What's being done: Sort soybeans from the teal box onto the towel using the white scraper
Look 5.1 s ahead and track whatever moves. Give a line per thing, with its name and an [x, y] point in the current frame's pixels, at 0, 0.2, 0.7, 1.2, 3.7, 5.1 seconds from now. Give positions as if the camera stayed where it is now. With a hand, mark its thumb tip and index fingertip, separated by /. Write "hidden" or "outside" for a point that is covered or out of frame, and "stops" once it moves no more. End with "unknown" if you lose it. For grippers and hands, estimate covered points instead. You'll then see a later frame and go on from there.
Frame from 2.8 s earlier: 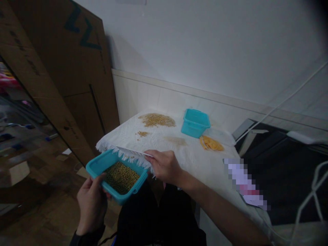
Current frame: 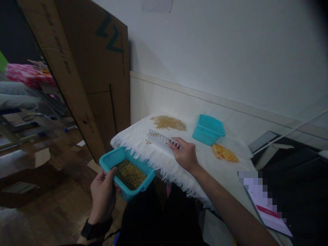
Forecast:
teal box of green beans: [128, 174] [127, 173] [125, 173] [125, 172] hidden [126, 165]
white slotted scraper: [162, 142] [158, 142] [163, 135] [165, 136] [160, 132] [165, 131]
right hand: [170, 143]/[168, 141] [167, 144]/[163, 142] [170, 137]/[168, 135] [171, 138]/[169, 136] [164, 133]/[162, 133] [169, 132]/[168, 138]

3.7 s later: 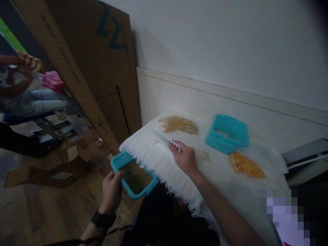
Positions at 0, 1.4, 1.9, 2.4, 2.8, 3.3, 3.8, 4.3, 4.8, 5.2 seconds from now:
teal box of green beans: hidden [132, 175] [131, 178] [131, 179] [133, 182] [133, 182] [133, 178] stops
white slotted scraper: [166, 143] [172, 142] [171, 141] [170, 142] [169, 145] [168, 147] [160, 150] [151, 163] [169, 142] [168, 141]
right hand: [170, 145]/[168, 143] [175, 146]/[175, 149] [174, 143]/[174, 145] [174, 145]/[173, 147] [173, 149]/[172, 148] [171, 151]/[171, 150] [166, 153]/[164, 151] [157, 169]/[156, 170] [172, 145]/[172, 144] [171, 145]/[171, 145]

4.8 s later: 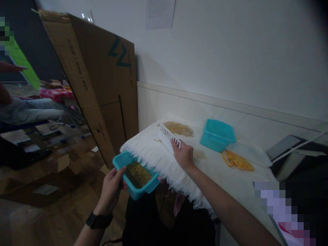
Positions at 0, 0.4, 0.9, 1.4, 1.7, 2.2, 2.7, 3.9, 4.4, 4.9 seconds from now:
white slotted scraper: [169, 139] [168, 139] [167, 140] [166, 139] [166, 138] [162, 137] [157, 140] [172, 137] [170, 138] [167, 139]
right hand: [172, 140]/[172, 142] [171, 141]/[171, 143] [171, 142]/[170, 144] [169, 140]/[170, 142] [169, 140]/[169, 142] [165, 138]/[164, 140] [162, 142]/[160, 142] [176, 134]/[177, 140] [173, 135]/[174, 140] [170, 136]/[171, 142]

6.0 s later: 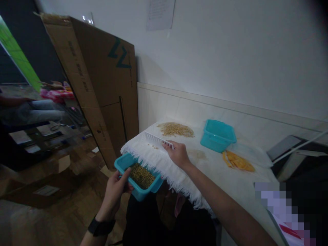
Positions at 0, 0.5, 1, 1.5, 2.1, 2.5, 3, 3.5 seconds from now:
white slotted scraper: [158, 143] [154, 149] [147, 161] [173, 137] [170, 139] [167, 141] [161, 143] [151, 152]
right hand: [163, 144]/[161, 145] [160, 150]/[157, 149] [158, 162]/[153, 160] [177, 137]/[179, 143] [175, 137]/[177, 143] [171, 139]/[173, 146] [165, 144]/[169, 152] [157, 153]/[156, 158]

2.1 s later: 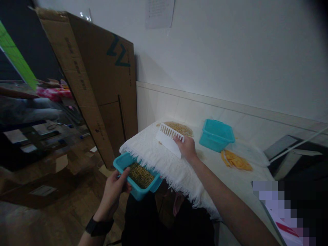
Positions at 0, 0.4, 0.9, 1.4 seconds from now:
white slotted scraper: [170, 138] [166, 140] [160, 143] [151, 152]
right hand: [174, 137]/[176, 143] [170, 139]/[172, 145] [165, 144]/[168, 151] [156, 153]/[156, 157]

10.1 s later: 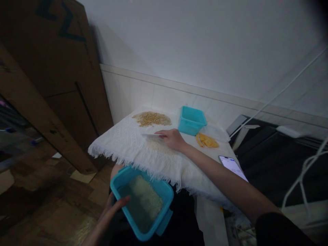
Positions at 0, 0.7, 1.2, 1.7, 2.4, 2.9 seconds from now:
white slotted scraper: [154, 137] [193, 150] [179, 166] [177, 162] [159, 181] [181, 155]
teal box of rice: [142, 202] [148, 201] [152, 201] [152, 198] [152, 199] hidden
right hand: [161, 136]/[153, 135] [202, 155]/[196, 148] [201, 177]/[185, 170] [193, 169]/[181, 163] [187, 189]/[167, 184] [193, 157]/[186, 152]

